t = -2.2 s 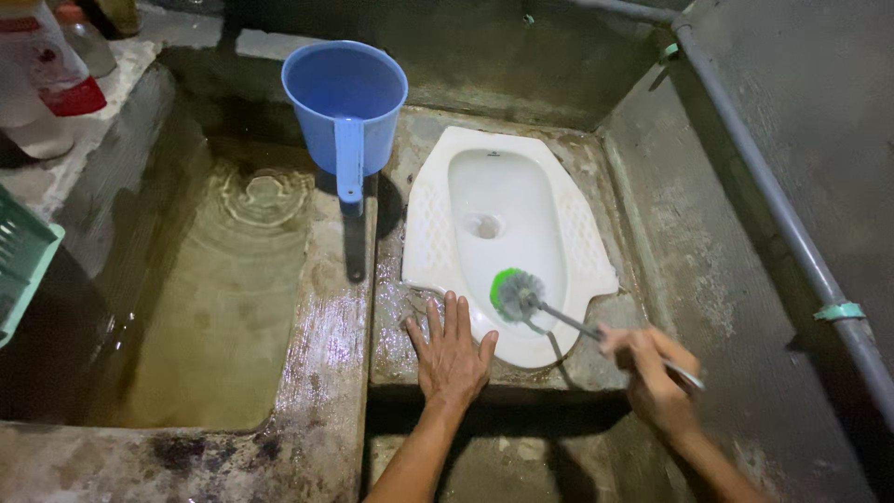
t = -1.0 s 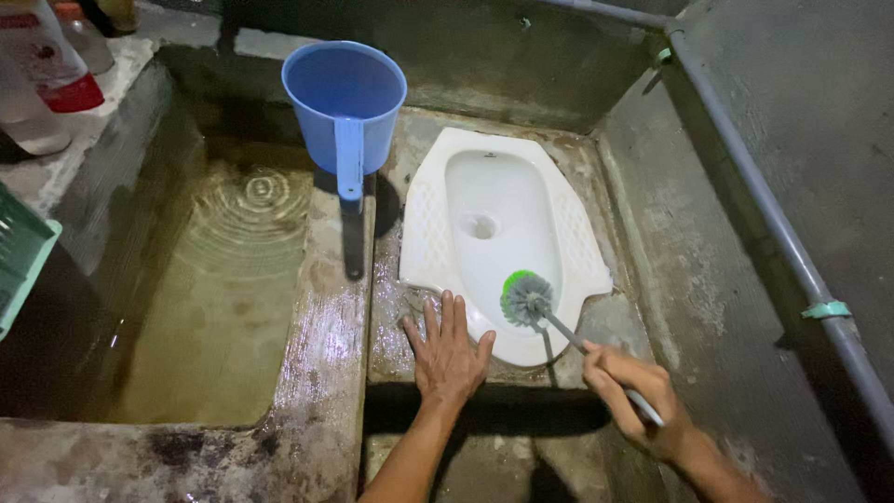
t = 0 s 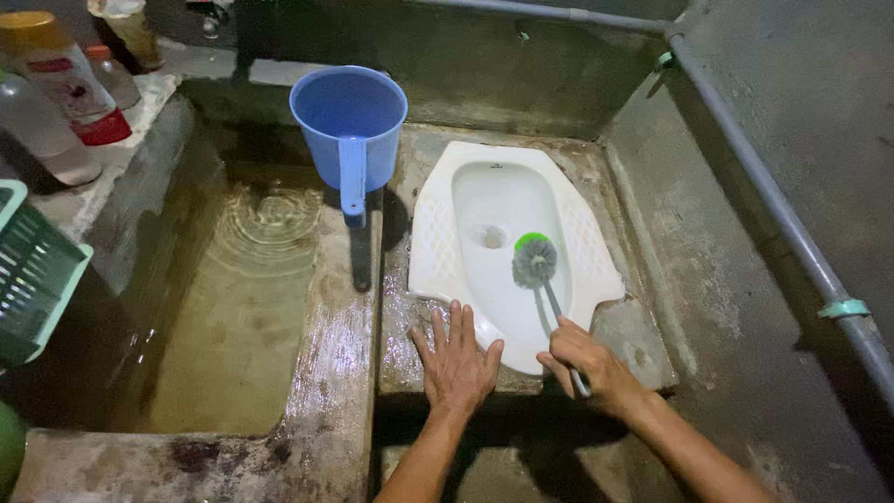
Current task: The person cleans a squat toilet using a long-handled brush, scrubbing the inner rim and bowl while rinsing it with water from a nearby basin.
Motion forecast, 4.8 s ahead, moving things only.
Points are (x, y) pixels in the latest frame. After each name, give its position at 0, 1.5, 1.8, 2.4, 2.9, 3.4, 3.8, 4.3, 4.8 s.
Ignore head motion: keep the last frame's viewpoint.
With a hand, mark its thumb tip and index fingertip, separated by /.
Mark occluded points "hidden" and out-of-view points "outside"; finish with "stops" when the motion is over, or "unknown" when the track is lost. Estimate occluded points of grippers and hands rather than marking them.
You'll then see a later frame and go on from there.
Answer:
grey toilet brush with green-tipped bristles: (553, 303) (574, 339) (561, 299) (572, 318) (576, 340) (550, 299) (575, 349) (585, 328) (570, 271)
right hand: (545, 357)/(561, 364) (566, 410)/(594, 422) (547, 359)/(569, 367) (566, 387)/(585, 394) (563, 409)/(593, 419) (538, 352)/(560, 357) (586, 417)/(606, 423) (617, 367)/(606, 375) (589, 276)/(578, 294)

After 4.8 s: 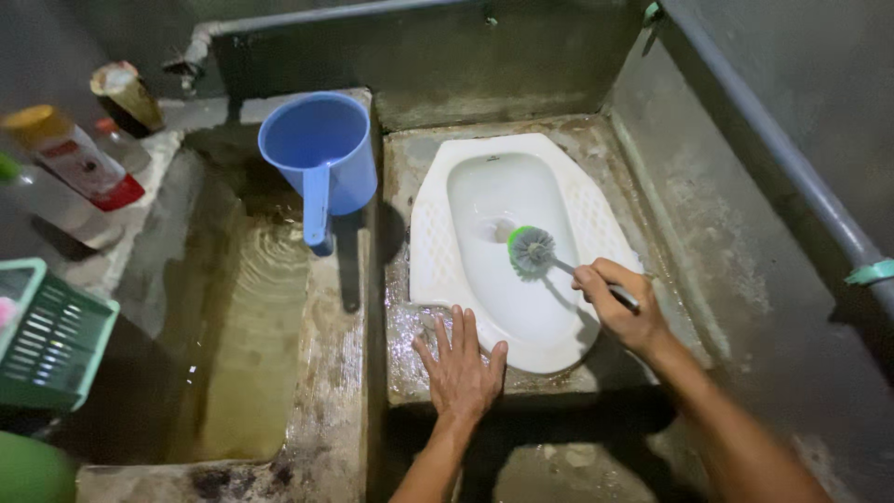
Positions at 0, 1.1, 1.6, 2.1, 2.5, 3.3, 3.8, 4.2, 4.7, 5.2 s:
grey toilet brush with green-tipped bristles: (564, 267) (525, 264) (542, 223) (553, 215) (537, 180) (521, 188) (593, 186) (620, 158) (619, 126) (628, 115)
left hand: (501, 342)/(465, 312) (496, 339)/(455, 304) (517, 314)/(494, 277) (527, 312)/(505, 279) (506, 293)/(479, 266) (484, 304)/(453, 248) (485, 301)/(457, 251) (517, 310)/(495, 269) (564, 304)/(539, 277) (564, 305)/(543, 283)
right hand: (583, 271)/(576, 289) (551, 266)/(541, 286) (579, 210)/(568, 226) (577, 218)/(560, 221) (556, 187)/(545, 193) (510, 237)/(518, 230) (642, 198)/(633, 196) (637, 184)/(635, 185) (646, 132)/(625, 149) (668, 125)/(643, 142)

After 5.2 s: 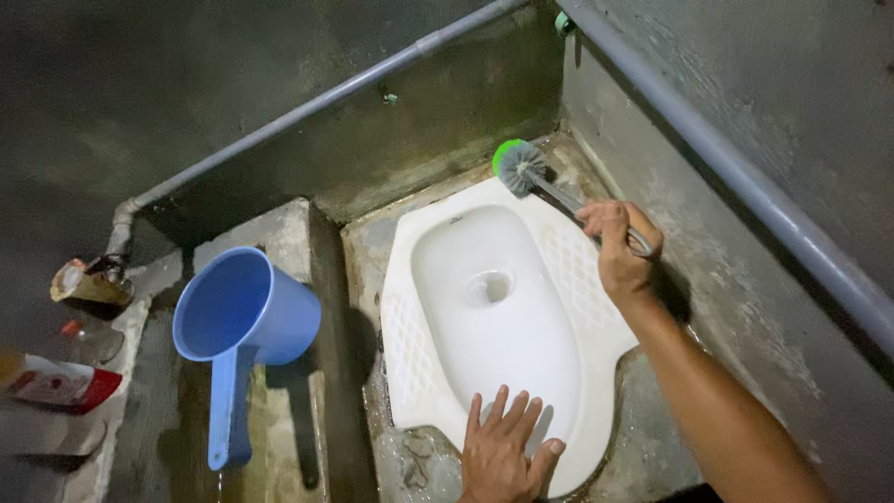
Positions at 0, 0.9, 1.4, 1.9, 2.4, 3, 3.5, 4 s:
grey toilet brush with green-tipped bristles: (562, 197) (573, 225) (581, 234) (590, 241) (588, 248) (578, 235) (570, 227) (571, 229)
right hand: (612, 201)/(593, 221) (616, 230)/(600, 255) (629, 235)/(615, 261) (630, 240)/(618, 265) (632, 245)/(617, 270) (623, 233)/(609, 257) (616, 239)/(603, 264) (616, 234)/(603, 260)

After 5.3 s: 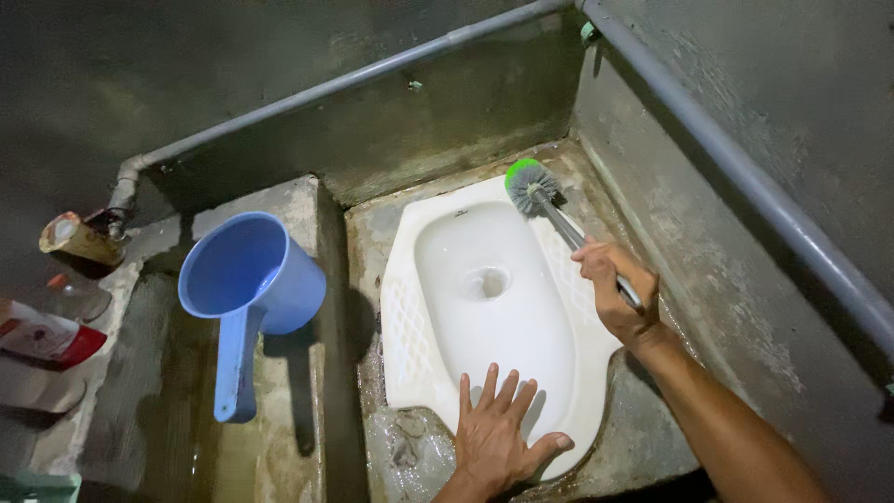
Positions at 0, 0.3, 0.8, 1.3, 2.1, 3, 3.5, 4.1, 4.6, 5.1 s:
grey toilet brush with green-tipped bristles: (563, 225) (571, 249) (564, 249) (584, 297) (615, 262) (595, 281) (578, 254) (567, 247) (553, 235) (568, 249)
left hand: (570, 439)/(528, 385) (567, 437)/(529, 384) (563, 440)/(528, 393) (564, 436)/(529, 392) (562, 448)/(529, 400) stops
right hand: (598, 252)/(582, 262) (617, 289)/(605, 308) (601, 268)/(582, 281) (672, 236)/(649, 266) (638, 342)/(651, 317) (659, 359)/(644, 320) (639, 323)/(627, 286) (626, 309)/(610, 277) (599, 293)/(589, 259) (624, 316)/(615, 281)

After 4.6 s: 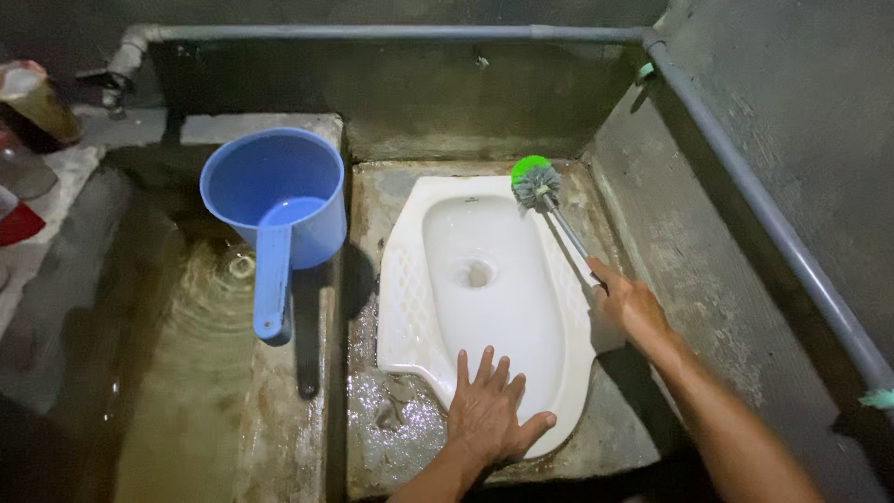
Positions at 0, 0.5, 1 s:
grey toilet brush with green-tipped bristles: (567, 228) (577, 244) (587, 258)
right hand: (598, 288)/(594, 257) (615, 313)/(611, 281) (632, 339)/(625, 302)

